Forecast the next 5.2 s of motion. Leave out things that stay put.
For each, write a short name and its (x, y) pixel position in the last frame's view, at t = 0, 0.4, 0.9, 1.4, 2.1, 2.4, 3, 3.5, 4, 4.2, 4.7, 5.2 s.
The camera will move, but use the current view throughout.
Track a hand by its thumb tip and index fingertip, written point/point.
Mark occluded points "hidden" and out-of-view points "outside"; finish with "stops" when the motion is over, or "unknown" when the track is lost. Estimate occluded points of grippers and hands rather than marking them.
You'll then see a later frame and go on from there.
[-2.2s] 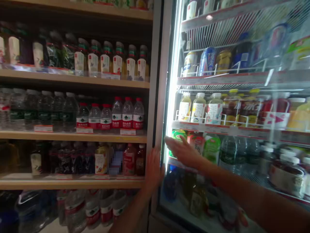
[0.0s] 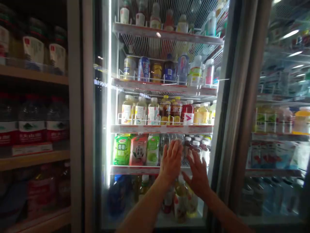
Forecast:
small white wiping tissue: (177, 142) (103, 146) (108, 157) (132, 158) (135, 134) (184, 160) (218, 153) hidden hidden hidden (163, 113) (154, 142)
left hand: (182, 157)/(185, 147) (120, 156)/(112, 144) (117, 168)/(116, 156) (128, 171)/(134, 162) (139, 148)/(139, 136) (177, 169)/(188, 164) (208, 170)/(219, 164) (203, 197)/(211, 195) (186, 157)/(196, 149) (183, 167)/(193, 163) (162, 135)/(169, 126) (144, 146)/(154, 140)
right hand: (184, 169)/(188, 156) (192, 165)/(202, 153) (193, 165)/(202, 154) (196, 174)/(199, 161) (201, 178)/(207, 165) (210, 179)/(214, 165) (233, 192)/(237, 177) (234, 198)/(234, 181) (212, 175)/(215, 161) (207, 171)/(208, 156) (202, 160)/(203, 146) (185, 157)/(179, 145)

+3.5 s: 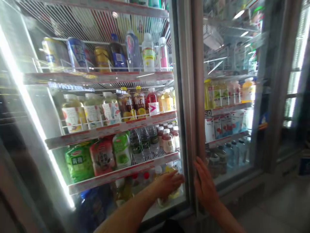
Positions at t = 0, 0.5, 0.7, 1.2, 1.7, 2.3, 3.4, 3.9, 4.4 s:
small white wiping tissue: hidden hidden hidden (110, 108) (108, 145) (9, 117) hidden hidden (157, 102)
left hand: (175, 180)/(183, 176) (151, 149)/(159, 139) (149, 161)/(159, 154) (116, 135)/(121, 122) (96, 153)/(105, 143) (52, 127)/(24, 113) (142, 105)/(140, 88) (175, 126)/(182, 119) (151, 116)/(157, 103)
right hand: (197, 174)/(195, 160) (177, 159)/(175, 146) (173, 157)/(170, 144) (166, 149)/(162, 136) (148, 151)/(137, 140) (153, 143)/(147, 130) (181, 133)/(180, 118) (191, 135)/(193, 120) (184, 138)/(185, 123)

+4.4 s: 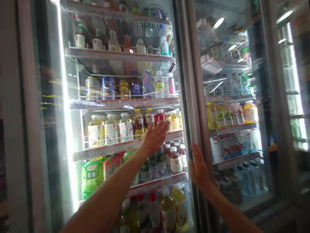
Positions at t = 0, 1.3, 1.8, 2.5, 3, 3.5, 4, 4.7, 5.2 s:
small white wiping tissue: (167, 124) (141, 131) (140, 156) (74, 182) (102, 180) (132, 195) (151, 178) (175, 156) (178, 142)
left hand: (161, 135)/(167, 125) (138, 145)/(140, 132) (138, 171)/(142, 160) (91, 191)/(82, 182) (104, 195)/(105, 182) (117, 219)/(128, 208) (131, 198)/(141, 191) (170, 173)/(177, 165) (187, 185)/(193, 181)
right hand: (191, 157)/(191, 143) (171, 143)/(172, 130) (167, 149)/(169, 136) (161, 176)/(155, 163) (155, 189)/(150, 175) (158, 198)/(151, 184) (171, 200)/(165, 185) (194, 186)/(190, 172) (205, 184)/(200, 170)

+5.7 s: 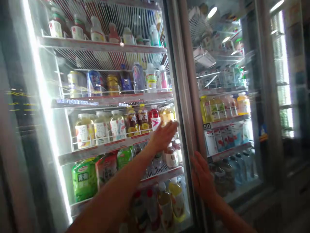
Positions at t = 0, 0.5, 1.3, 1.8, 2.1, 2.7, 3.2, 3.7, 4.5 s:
small white wiping tissue: (175, 124) (109, 95) (154, 105) (105, 114) (78, 94) (87, 147) (94, 187) (125, 166) (169, 146)
left hand: (170, 140)/(177, 132) (128, 114)/(125, 99) (84, 149)/(69, 134) (74, 156)/(57, 142) (45, 169)/(33, 155) outside (60, 224)/(53, 206) (84, 206)/(81, 190) (98, 168)/(92, 154)
right hand: (195, 170)/(191, 157) (177, 157)/(172, 145) (147, 122)/(148, 108) (114, 128)/(105, 114) (86, 121)/(77, 106) outside (110, 199)/(93, 198) (134, 184)/(122, 180) (173, 155)/(166, 145)

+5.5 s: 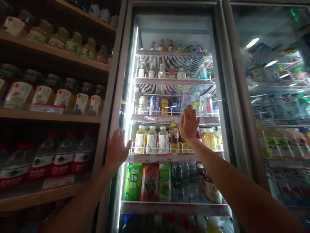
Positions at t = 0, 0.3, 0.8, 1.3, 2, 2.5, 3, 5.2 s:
small white wiping tissue: (188, 109) (148, 113) (143, 103) (208, 100) (197, 123) (201, 150) (170, 172) hidden
left hand: (129, 141)/(124, 132) (120, 143)/(116, 133) (109, 141)/(105, 129) (133, 135)/(129, 124) (153, 142)/(149, 131) (161, 164)/(159, 150) (154, 179)/(154, 165) unknown
right hand: (178, 121)/(180, 110) (148, 126)/(143, 117) (142, 115)/(140, 107) (197, 108)/(201, 101) (194, 134)/(190, 125) (201, 158)/(200, 145) (178, 185)/(171, 174) (234, 218)/(229, 193)

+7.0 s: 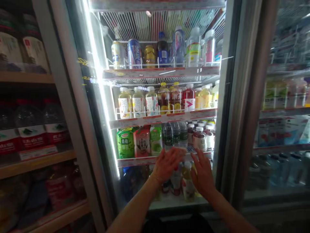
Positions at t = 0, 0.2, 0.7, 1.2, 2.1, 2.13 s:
small white wiping tissue: (180, 151) (158, 139) (168, 129) (210, 151) (220, 128) (222, 119)
left hand: (169, 161)/(176, 154) (157, 152)/(162, 144) (173, 148)/(178, 139) (198, 155)/(207, 151) (208, 141)/(220, 136) (210, 137)/(221, 131)
right hand: (195, 167)/(194, 153) (208, 164)/(209, 151) (213, 162)/(216, 148) (222, 165)/(223, 150) (226, 166)/(228, 150) (226, 166)/(229, 150)

